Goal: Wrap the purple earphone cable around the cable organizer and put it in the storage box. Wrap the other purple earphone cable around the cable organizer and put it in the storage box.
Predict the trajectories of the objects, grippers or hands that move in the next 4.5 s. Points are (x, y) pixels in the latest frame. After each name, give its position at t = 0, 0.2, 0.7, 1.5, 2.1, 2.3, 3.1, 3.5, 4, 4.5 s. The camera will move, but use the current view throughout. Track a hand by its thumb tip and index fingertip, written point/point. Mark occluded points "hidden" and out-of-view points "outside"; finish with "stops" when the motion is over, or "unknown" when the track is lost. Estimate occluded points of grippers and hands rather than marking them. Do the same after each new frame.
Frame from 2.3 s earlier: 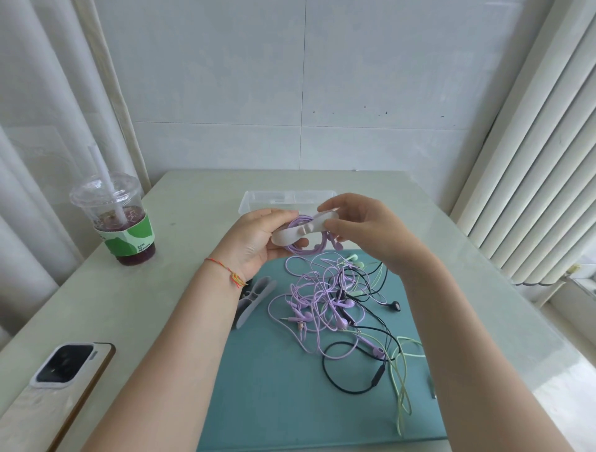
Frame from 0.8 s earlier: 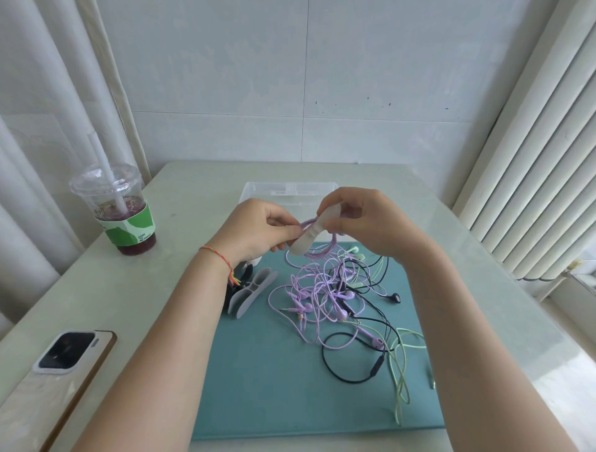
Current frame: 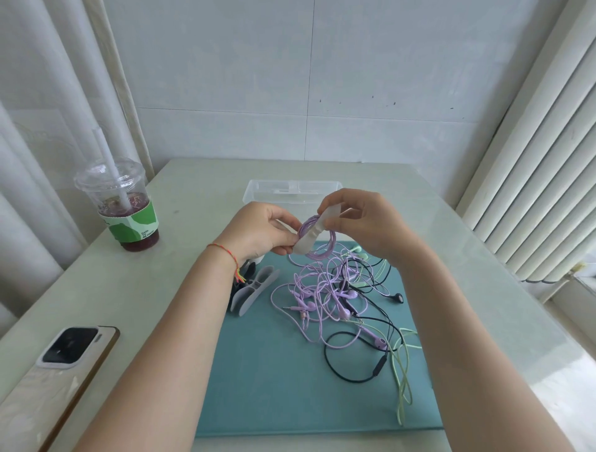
white cable organizer: (316, 230) (318, 224) (325, 185) (320, 183) (322, 176) (327, 173) (277, 212) (282, 217) stops
purple earphone cable: (318, 239) (323, 234) (322, 199) (326, 202) (322, 197) (328, 190) (272, 222) (281, 224) stops
purple earphone cable: (323, 282) (323, 282) (323, 282) (323, 282) (323, 282) (323, 282) (323, 282) (323, 282) (323, 282) (341, 254)
left hand: (296, 240)/(302, 231) (296, 229)/(306, 225) (301, 198)/(307, 200) (320, 206)/(324, 213) (316, 201)/(324, 204) (301, 203)/(313, 209) (246, 199)/(248, 191) (246, 199)/(255, 190) (288, 250)/(294, 256) (316, 267)/(316, 268)
right hand: (327, 222)/(321, 213) (332, 219)/(326, 208) (344, 191)/(342, 186) (337, 192)/(338, 187) (335, 179)/(346, 179) (338, 175)/(345, 171) (283, 205)/(292, 213) (293, 183)/(301, 191) (306, 278)/(311, 272) (365, 198)/(358, 200)

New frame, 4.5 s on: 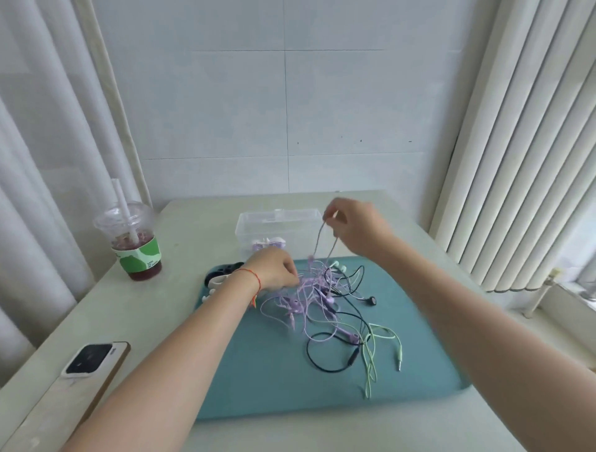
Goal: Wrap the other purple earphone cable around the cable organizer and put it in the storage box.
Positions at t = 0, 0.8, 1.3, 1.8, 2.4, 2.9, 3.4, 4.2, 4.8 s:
purple earphone cable: (317, 266) (335, 197) (337, 194) (318, 196) (339, 191) (318, 245) (321, 259) (336, 214) (343, 268)
left hand: (297, 278)/(298, 279) (298, 227)/(305, 229) (327, 224)/(327, 237) (252, 205)/(277, 236) (318, 200)/(327, 199) (303, 230)/(306, 241) (321, 225)/(323, 231) (337, 241)/(343, 235) (338, 246)/(341, 257)
right hand: (330, 216)/(325, 219) (348, 162)/(342, 166) (351, 174)/(355, 171) (384, 185)/(382, 229) (353, 168)/(344, 182) (361, 219)/(362, 231) (313, 239)/(319, 229) (360, 191)/(346, 197) (343, 244)/(327, 244)

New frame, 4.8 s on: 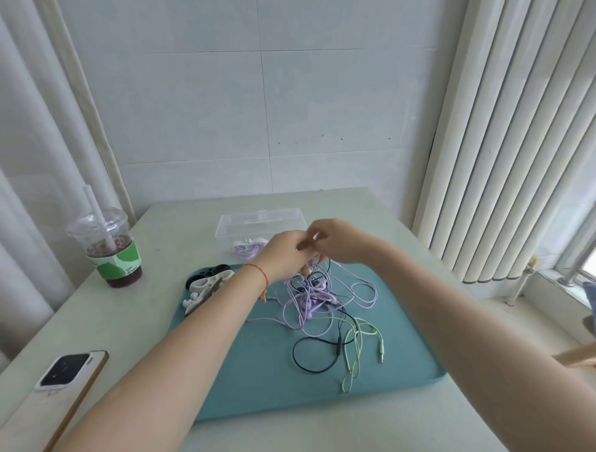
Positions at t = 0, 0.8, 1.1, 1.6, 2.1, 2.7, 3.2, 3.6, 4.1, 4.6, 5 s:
purple earphone cable: (321, 266) (318, 287) (318, 268) (318, 253) (307, 231) (306, 229) (317, 246) (312, 227) (314, 247) (338, 242) (314, 265)
black earphone cable: (332, 319) (332, 319) (331, 311) (327, 298) (323, 306) (328, 295) (338, 293) (337, 295) (337, 295) (340, 286) (332, 276)
left hand: (315, 245)/(318, 255) (299, 264)/(305, 263) (291, 244)/(295, 246) (272, 259)/(279, 250) (294, 258)/(311, 244) (277, 242)/(281, 234) (272, 239)/(278, 233) (286, 227)/(294, 235) (305, 229)/(314, 220) (290, 228)/(296, 237) (315, 231)/(311, 246)
right hand: (320, 243)/(305, 243) (333, 302)/(342, 288) (313, 239)/(326, 260) (321, 224)/(323, 240) (318, 194)/(315, 208) (328, 197)/(331, 216) (320, 211)/(323, 226) (343, 239)/(334, 243) (325, 237)/(325, 246) (360, 232)/(360, 235) (305, 224)/(303, 237)

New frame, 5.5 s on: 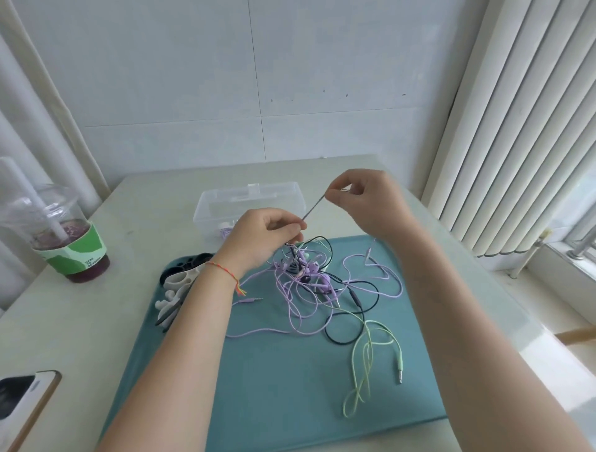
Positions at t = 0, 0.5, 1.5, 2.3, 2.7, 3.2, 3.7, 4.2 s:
purple earphone cable: (313, 209) (306, 251) (325, 256) (323, 246) (311, 234) (319, 246) (317, 234) (307, 230)
black earphone cable: (346, 289) (346, 292) (343, 289) (346, 285) (336, 282) (340, 285) (337, 284) (332, 281)
left hand: (297, 228)/(304, 227) (309, 226)/(301, 217) (330, 279)/(314, 231) (317, 249)/(314, 241) (292, 223)/(292, 211) (309, 233)/(315, 212) (299, 256)/(302, 245) (287, 214)/(294, 220)
right hand: (327, 190)/(330, 194) (314, 225)/(300, 214) (319, 231)/(324, 241) (324, 216)/(321, 227) (335, 228)/(332, 240) (325, 212)/(322, 223) (334, 200)/(324, 209) (331, 211)/(325, 222)

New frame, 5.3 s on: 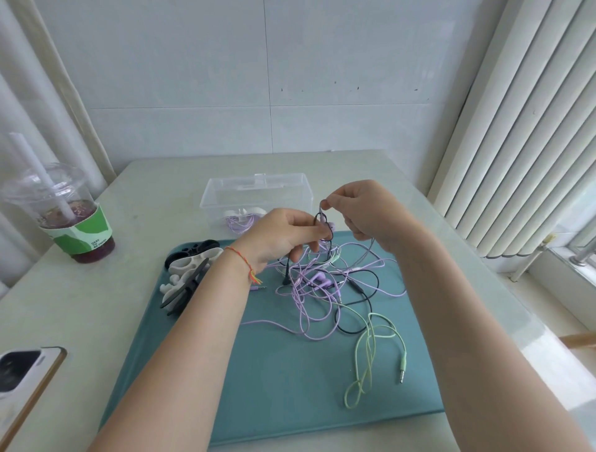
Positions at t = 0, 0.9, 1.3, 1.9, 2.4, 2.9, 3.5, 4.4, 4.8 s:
purple earphone cable: (325, 228) (333, 210) (326, 240) (310, 207) (339, 199) (319, 222) (339, 191) (336, 207) (336, 170)
left hand: (328, 230)/(326, 238) (320, 234)/(313, 255) (324, 193)/(335, 216) (245, 198)/(248, 214) (383, 261)/(361, 261) (306, 194)/(320, 200) (312, 202)/(325, 222) (304, 187)/(318, 202) (303, 147)/(321, 148)
right hand: (332, 201)/(323, 211) (343, 180)/(335, 188) (314, 213)/(314, 218) (361, 203)/(368, 232) (369, 189)/(352, 197) (311, 237)/(313, 257) (339, 172)/(341, 194) (379, 193)/(354, 194) (339, 193)/(345, 193)

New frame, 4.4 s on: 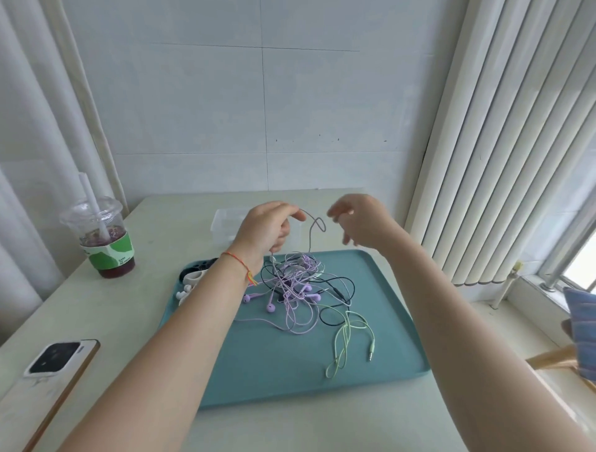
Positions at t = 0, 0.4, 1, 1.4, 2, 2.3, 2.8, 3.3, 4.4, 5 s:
purple earphone cable: (316, 224) (315, 197) (313, 209) (315, 191) (316, 227) (304, 225) (278, 235) (273, 233) (288, 238) (265, 228)
left hand: (293, 210)/(303, 220) (292, 182)/(304, 183) (311, 200)/(322, 206) (260, 194)/(265, 202) (318, 227)/(310, 238) (295, 225)/(298, 240) (274, 215)/(287, 212) (274, 218)/(285, 212) (289, 235)/(289, 249) (257, 203)/(272, 200)
right hand: (348, 215)/(331, 217) (318, 214)/(322, 214) (325, 211)/(323, 216) (380, 200)/(373, 201) (324, 226)/(310, 219) (314, 215)/(313, 219) (289, 238)/(286, 246) (282, 250)/(282, 259) (298, 226)/(294, 228) (281, 239)/(273, 248)

